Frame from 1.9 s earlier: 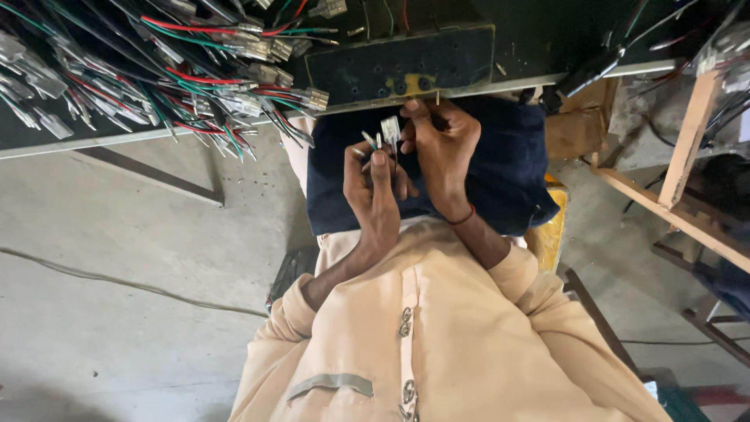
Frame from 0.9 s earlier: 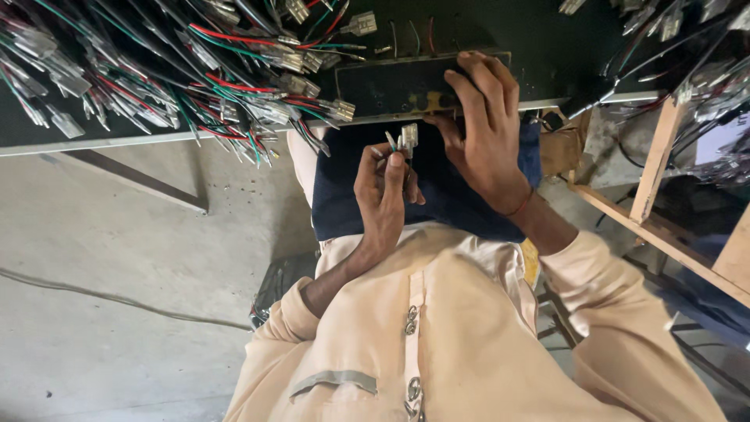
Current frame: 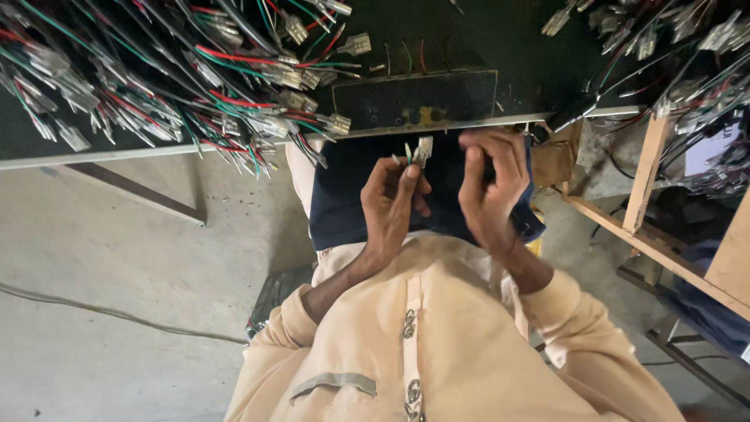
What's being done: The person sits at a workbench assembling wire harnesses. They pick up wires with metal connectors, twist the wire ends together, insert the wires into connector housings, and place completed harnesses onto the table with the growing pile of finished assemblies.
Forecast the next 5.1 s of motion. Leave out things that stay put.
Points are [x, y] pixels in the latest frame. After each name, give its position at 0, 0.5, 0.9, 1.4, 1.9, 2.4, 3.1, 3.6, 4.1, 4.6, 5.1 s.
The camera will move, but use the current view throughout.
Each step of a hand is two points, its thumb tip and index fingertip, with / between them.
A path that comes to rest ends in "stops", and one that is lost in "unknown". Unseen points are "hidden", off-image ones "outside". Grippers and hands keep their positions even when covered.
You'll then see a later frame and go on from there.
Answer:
black cable harness with red and green wires and clear connector: [415, 168] [430, 186] [434, 186] [439, 178] stops
left hand: [414, 169]/[416, 167] [422, 166]/[419, 161] [423, 158]/[420, 161] [429, 149]/[424, 157] [432, 145]/[426, 151] [430, 149]/[425, 154] [430, 145]/[424, 146] [427, 147]/[425, 149] [425, 145]/[428, 148] [424, 157]/[426, 162] [426, 155]/[427, 157]
right hand: [457, 144]/[459, 128] [450, 154]/[434, 154] [455, 153]/[439, 156] [458, 145]/[441, 149] [456, 153]/[440, 149] [443, 160]/[436, 153] [444, 158]/[439, 142] [444, 154]/[437, 142] [443, 142]/[433, 142] [441, 134]/[433, 147] [442, 142]/[434, 152]

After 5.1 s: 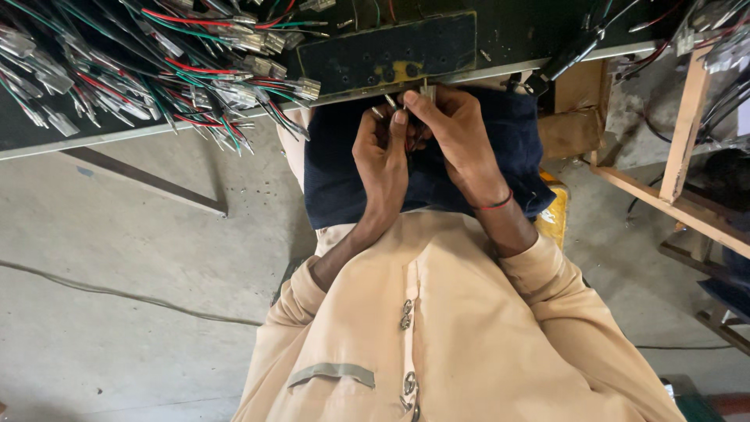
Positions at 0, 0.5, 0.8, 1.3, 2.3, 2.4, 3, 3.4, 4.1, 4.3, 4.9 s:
black cable harness with red and green wires and clear connector: [414, 136] [416, 135] [416, 135] [415, 136] [412, 146] [411, 146] [402, 148] [403, 149] [398, 148] [399, 148] [408, 169]
left hand: [400, 114]/[403, 117] [399, 108]/[402, 112] [405, 113]/[406, 115] [401, 104]/[402, 115] [391, 118]/[392, 119] [390, 117]/[391, 120] [387, 105]/[391, 112] [377, 106]/[385, 127] [371, 97]/[387, 128] [370, 98]/[387, 123] [473, 194]/[508, 137]
right hand: [414, 97]/[408, 110] [410, 101]/[403, 104] [416, 97]/[409, 104] [432, 89]/[414, 100] [409, 111]/[403, 106] [408, 109]/[403, 106] [409, 110]/[403, 107] [410, 109]/[402, 105] [403, 150]/[380, 137] [379, 136]/[366, 121] [475, 166]/[468, 141]

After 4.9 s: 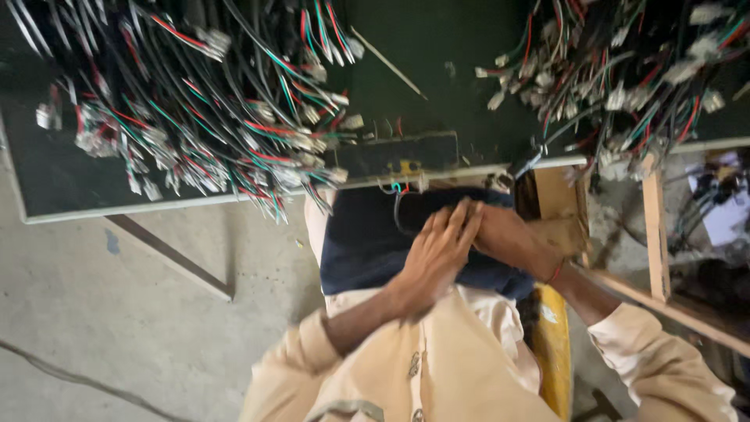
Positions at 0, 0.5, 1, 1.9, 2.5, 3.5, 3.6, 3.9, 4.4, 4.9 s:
black cable harness with red and green wires and clear connector: [410, 232] [438, 231] [441, 238] [414, 226] [413, 231] [416, 229] [416, 229] [415, 229] [410, 231] [402, 225]
left hand: [459, 249]/[478, 203] [487, 248]/[504, 216] [514, 244]/[506, 229] [496, 251]/[496, 232] [495, 253]/[497, 232] [494, 257]/[500, 235] [495, 257]/[501, 234] [494, 255]/[501, 232] [488, 251]/[498, 228] [483, 256]/[495, 232]
right hand: [463, 236]/[456, 217] [541, 246]/[530, 225] [534, 233]/[537, 212] [402, 184]/[415, 188] [404, 184]/[413, 184] [406, 187]/[416, 189] [406, 186]/[416, 187] [406, 183]/[417, 186] [406, 185]/[415, 185] [402, 188]/[405, 184]

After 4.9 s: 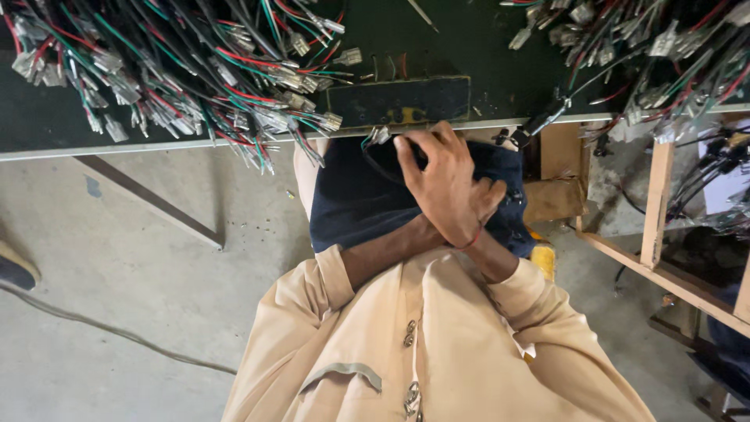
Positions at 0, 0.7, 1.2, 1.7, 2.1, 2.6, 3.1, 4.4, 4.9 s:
black cable harness with red and green wires and clear connector: [401, 183] [387, 247] [438, 220] [430, 217] [439, 210] [439, 205] [428, 203] [438, 197] [438, 213]
left hand: [487, 221]/[504, 196] [362, 349]/[371, 318] [362, 260]/[355, 244] [445, 217]/[442, 205] [451, 205]/[447, 191] [448, 201]/[441, 194] [432, 198]/[431, 193] [430, 196]/[432, 192] [440, 201]/[440, 196]
right hand: [404, 141]/[408, 136] [390, 181]/[373, 182] [505, 171]/[480, 161] [499, 169]/[471, 175] [517, 173]/[497, 153] [475, 196]/[480, 185] [441, 192]/[447, 187] [461, 181]/[460, 158] [487, 186]/[488, 180]

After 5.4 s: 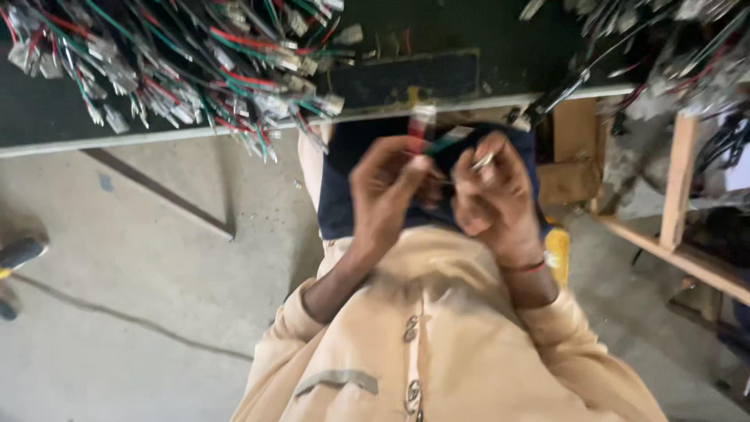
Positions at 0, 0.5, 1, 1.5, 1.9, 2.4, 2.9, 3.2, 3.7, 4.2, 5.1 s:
black cable harness with red and green wires and clear connector: [434, 166] [424, 175] [425, 169] [414, 175] [418, 172] [388, 162] [414, 164] [412, 170] [414, 169] [416, 168] [411, 159]
left hand: [422, 161]/[426, 149] [416, 160]/[422, 153] [418, 162]/[414, 158] [407, 149]/[415, 153] [414, 152]/[416, 149] [389, 145]/[390, 125] [405, 143]/[398, 133] [396, 134]/[395, 137] [401, 131]/[402, 134] [409, 121]/[409, 128] [395, 113]/[389, 122]
right hand: [478, 159]/[473, 154] [436, 168]/[434, 160] [437, 152]/[428, 151] [443, 136]/[440, 142] [456, 137]/[454, 147] [441, 150]/[429, 121] [437, 127]/[430, 133] [428, 115]/[423, 127] [427, 105]/[423, 117] [428, 115]/[424, 119] [412, 121]/[407, 125]

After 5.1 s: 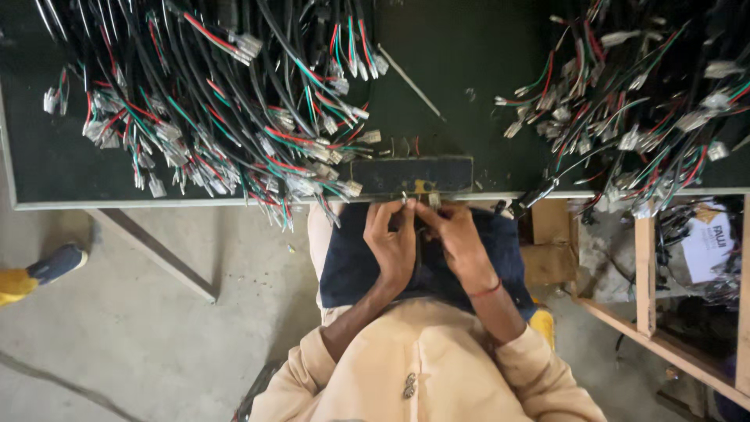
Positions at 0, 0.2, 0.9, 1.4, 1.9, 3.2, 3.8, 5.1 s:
black cable harness with red and green wires and clear connector: [420, 240] [419, 249] [415, 247] [414, 247] [412, 250] [413, 252] [425, 277] [428, 266]
left hand: [409, 203]/[403, 210] [406, 209]/[405, 214] [406, 203]/[404, 210] [396, 210]/[392, 225] [398, 203]/[398, 218] [401, 197]/[405, 207] [486, 279]/[503, 243] [506, 281]/[493, 274]
right hand: [421, 208]/[416, 212] [421, 207]/[417, 208] [422, 207]/[417, 207] [421, 205]/[418, 206] [426, 208]/[418, 208] [450, 245]/[447, 225] [495, 276]/[487, 276] [518, 281]/[521, 283]

